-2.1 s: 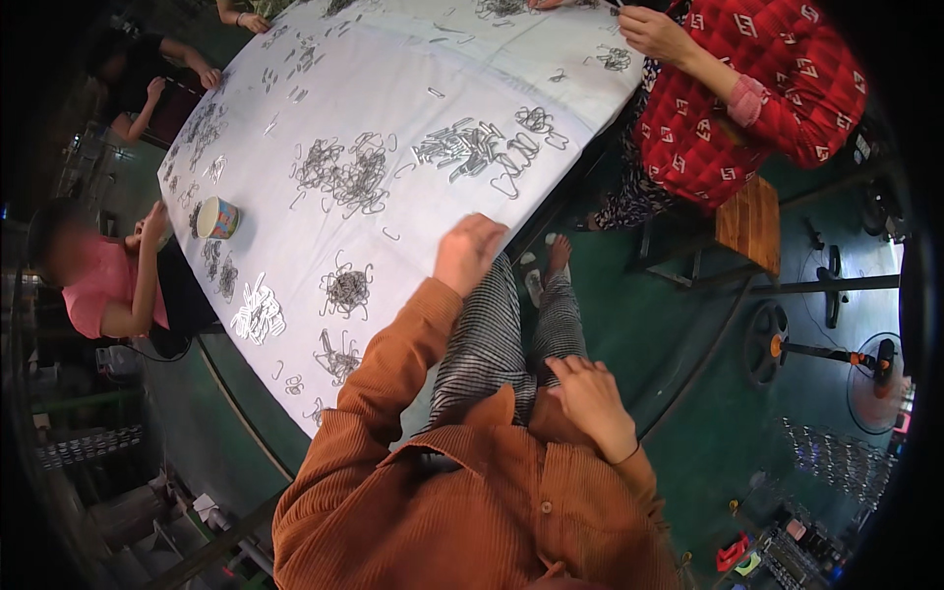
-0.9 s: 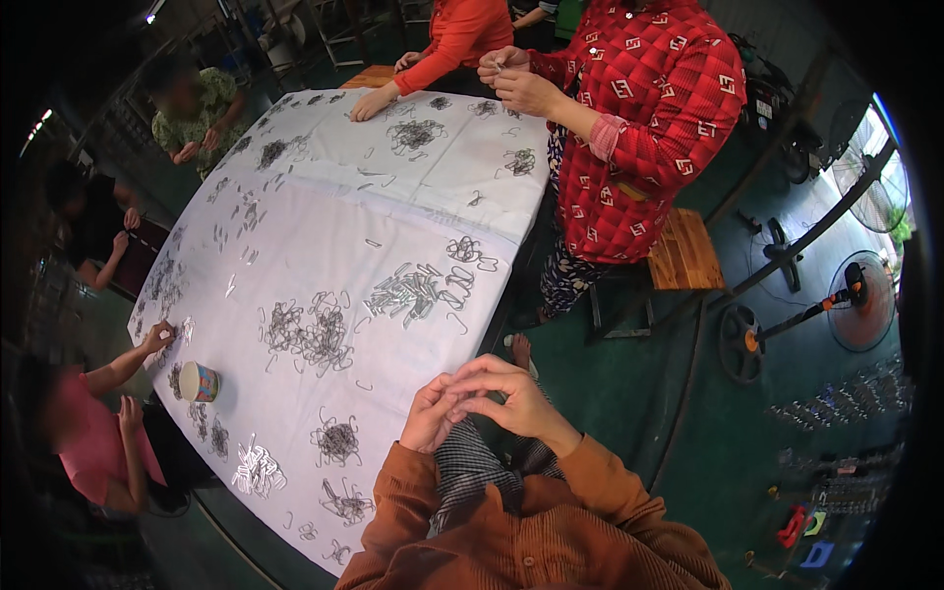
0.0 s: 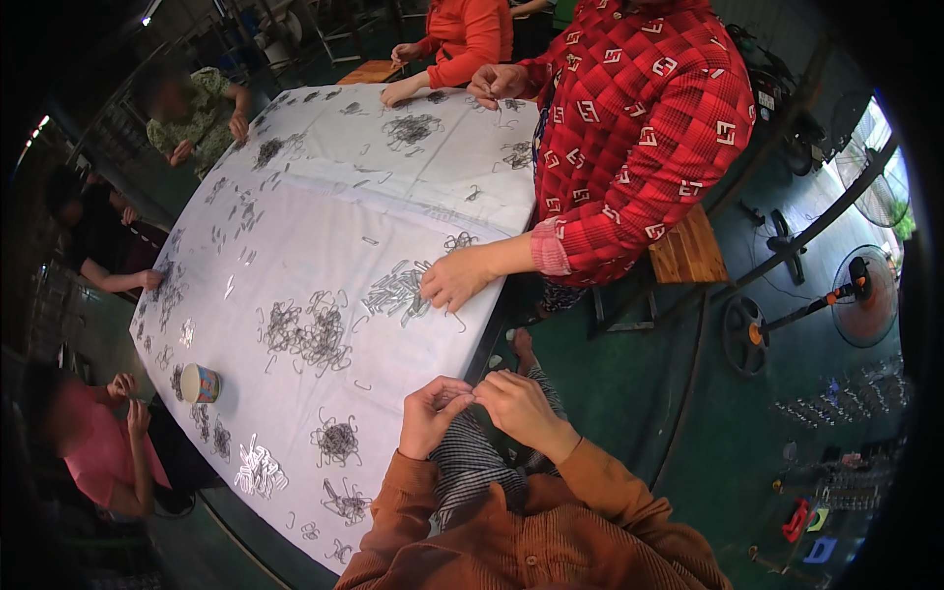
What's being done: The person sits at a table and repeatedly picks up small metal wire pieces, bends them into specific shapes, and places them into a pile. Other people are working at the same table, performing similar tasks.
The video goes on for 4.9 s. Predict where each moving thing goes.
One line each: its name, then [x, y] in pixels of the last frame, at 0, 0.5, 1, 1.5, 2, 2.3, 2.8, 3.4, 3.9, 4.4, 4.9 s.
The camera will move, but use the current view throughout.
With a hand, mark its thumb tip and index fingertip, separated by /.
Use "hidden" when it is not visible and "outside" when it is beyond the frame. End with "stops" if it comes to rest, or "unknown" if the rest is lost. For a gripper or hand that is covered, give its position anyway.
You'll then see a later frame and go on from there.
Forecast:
thin bent wire piece: [474, 392] [464, 385] [456, 378] [448, 371] [449, 373] [451, 364] [440, 383] [446, 382] hidden hidden hidden
metal wire hook: [457, 323] [457, 323] [457, 323] [457, 323] [457, 323] [457, 323] [457, 323] [457, 323] [449, 318] [444, 363] [431, 362]
left hand: [467, 400]/[466, 388] [451, 381]/[450, 375] [432, 366]/[432, 357] [435, 370]/[437, 368] [439, 374]/[439, 365] [435, 374]/[439, 369] [441, 387]/[454, 388] [432, 376]/[436, 367] [321, 345]/[316, 339] [445, 362]/[444, 355] [438, 373]/[440, 370]
right hand: [479, 398]/[485, 396] [471, 383]/[478, 379] [444, 363]/[441, 360] [459, 373]/[461, 375] [456, 375]/[458, 374] [468, 360]/[460, 353] [446, 383]/[446, 380] [452, 383]/[455, 383] [458, 317]/[467, 314] [468, 355]/[462, 353] [457, 365]/[451, 363]

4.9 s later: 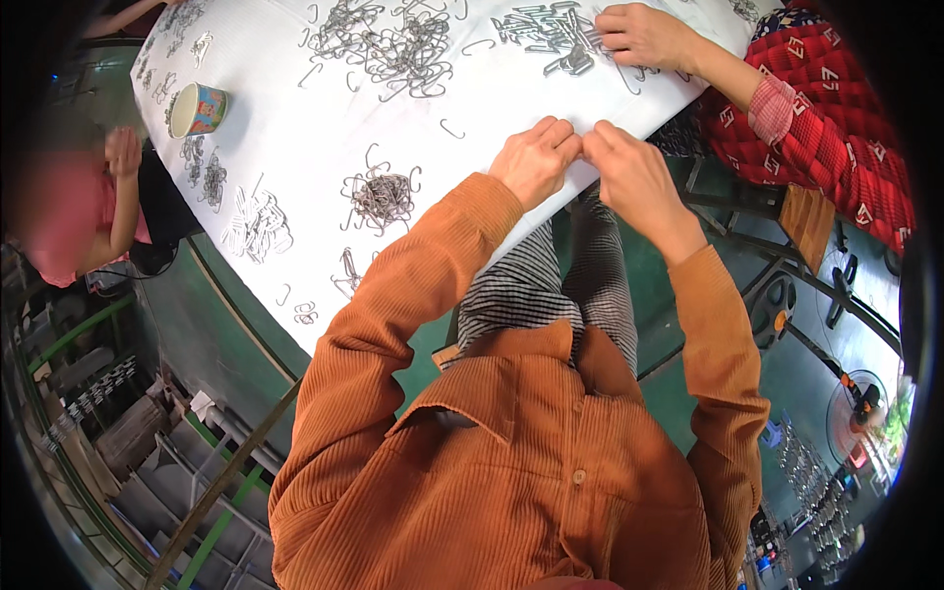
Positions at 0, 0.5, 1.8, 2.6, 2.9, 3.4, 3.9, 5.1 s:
metal wire hook: [580, 142] [587, 151] [597, 164] [616, 170] [625, 181] [632, 209] hidden hidden
left hand: [565, 157]/[570, 153] [568, 143]/[573, 138] [575, 158]/[581, 156] [599, 159]/[594, 155] [609, 167]/[610, 169] [612, 164]/[608, 154] [548, 66]/[547, 58] [514, 49]/[512, 27]
right hand: [600, 162]/[597, 156] [612, 150]/[605, 144] [612, 173]/[610, 168] [614, 183]/[613, 183] [631, 189]/[620, 186] [630, 215]/[624, 215] [604, 255]/[602, 250] [556, 232]/[552, 230]

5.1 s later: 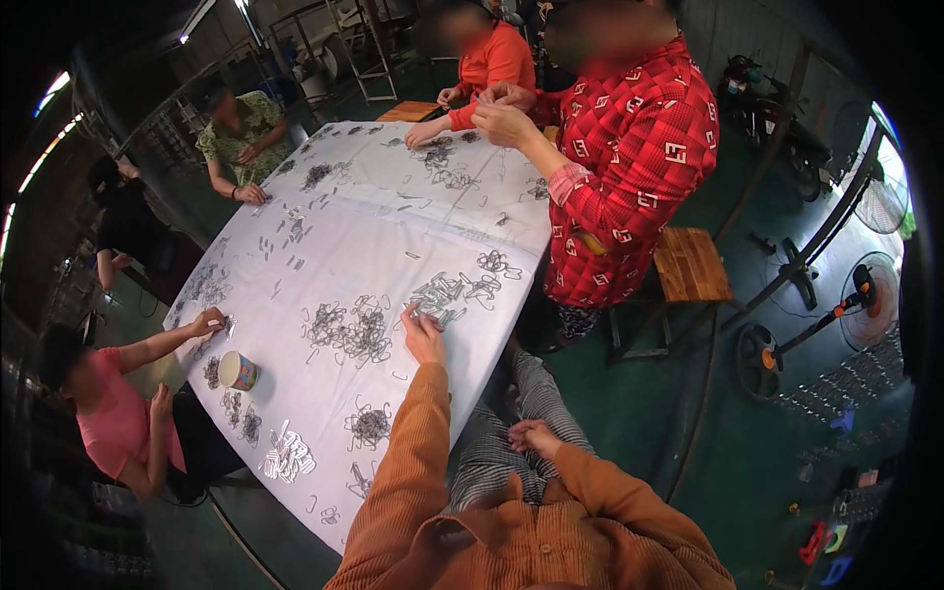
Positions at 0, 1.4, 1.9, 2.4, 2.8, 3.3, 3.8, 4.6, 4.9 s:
metal wire hook: hidden hidden hidden hidden [511, 416] [515, 394] [532, 387] [500, 413] [510, 416]
small flat metal clip: hidden [435, 315] [434, 317] [426, 317] [487, 388] [510, 396] [528, 389] hidden hidden
small flat metal clip: hidden hidden hidden hidden hidden hidden hidden [451, 318] [430, 333]
left hand: [424, 317]/[417, 303] [433, 320]/[435, 314] [432, 321]/[433, 315] [427, 323]/[427, 317] [484, 398]/[486, 390] [505, 410]/[507, 397] [526, 410]/[522, 383] [449, 323]/[450, 312] [427, 340]/[427, 332]

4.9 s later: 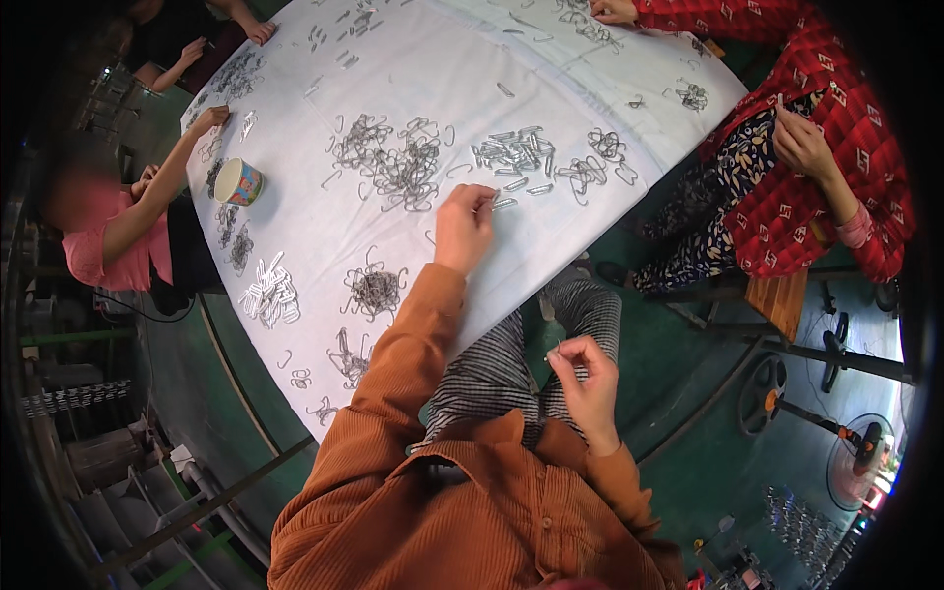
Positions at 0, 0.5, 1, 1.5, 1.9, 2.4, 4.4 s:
metal wire hook: [550, 354] [491, 252] hidden hidden hidden hidden hidden
metal wire hook: [459, 170] [459, 170] [467, 180] [476, 191] [556, 304] [610, 314] [557, 296]
small flat metal clip: [494, 196] [482, 231] [365, 258] [405, 270] [530, 290] [582, 306] [552, 279]
left hand: [487, 203]/[491, 193] [479, 241]/[479, 229] [367, 267]/[363, 253] [409, 278]/[405, 267] [529, 298]/[527, 282] [579, 311]/[577, 298] [551, 286]/[548, 269]
right hand: [552, 355]/[560, 357] [502, 258]/[510, 258] [458, 164]/[454, 162] [484, 207]/[481, 206] [554, 313]/[558, 307] [594, 324]/[604, 320] [565, 306]/[569, 306]

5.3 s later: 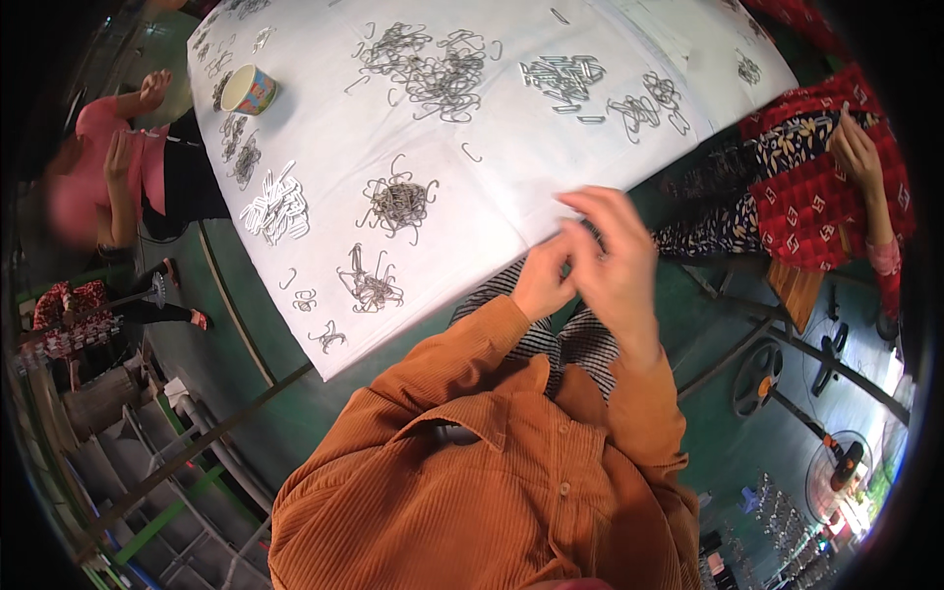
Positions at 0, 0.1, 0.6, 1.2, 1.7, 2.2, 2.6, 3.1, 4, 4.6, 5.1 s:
metal wire hook: hidden hidden [479, 116] [500, 165] [515, 170] [624, 260] [641, 269] [648, 270] [642, 263] hidden hidden
small flat metal clip: [566, 109] [566, 109] [566, 109] [566, 109] [566, 109] [566, 109] [566, 109] [597, 152] [653, 252] [631, 277] hidden
left hand: [588, 261]/[592, 249] [593, 267]/[595, 256] [606, 296]/[610, 284] [603, 304]/[606, 282] [585, 283]/[590, 267] [612, 265]/[616, 249] [599, 205]/[606, 185] [548, 123]/[556, 114] [637, 256]/[644, 233] [616, 274]/[625, 267] [593, 280]/[595, 272]
right hand: [573, 222]/[571, 195] [495, 210]/[493, 170] [498, 142]/[483, 128] [510, 166]/[514, 164] [531, 177]/[529, 169] [633, 266]/[631, 264] [647, 274]/[647, 273] [656, 274]/[658, 273] [642, 278]/[646, 279] [658, 285]/[667, 271] [470, 175]/[473, 167]

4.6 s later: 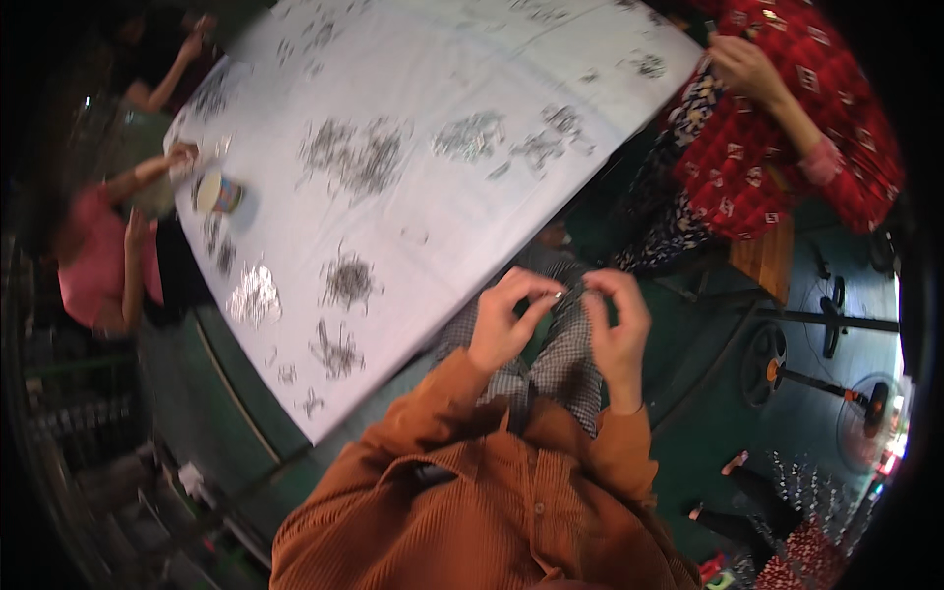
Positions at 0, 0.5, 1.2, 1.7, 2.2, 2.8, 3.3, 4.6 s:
metal wire hook: [415, 236] [406, 242] [460, 267] [558, 307] [569, 298] [584, 301] [570, 298] [560, 289]
small flat metal clip: [499, 171] [499, 171] [499, 171] [499, 171] [499, 171] [499, 171] hidden [557, 285]
left hand: [549, 298]/[555, 289] [552, 317]/[553, 309] [538, 316]/[541, 298] [544, 314]/[549, 303] [559, 312]/[564, 294] [485, 225]/[489, 204] [500, 179]/[503, 165] [554, 287]/[555, 271]
right hand: [589, 295]/[592, 279] [410, 246]/[411, 238] [470, 275]/[468, 274] [557, 317]/[564, 313] [568, 303]/[578, 302] [586, 304]/[598, 306] [575, 307]/[587, 306] [557, 303]/[566, 301]

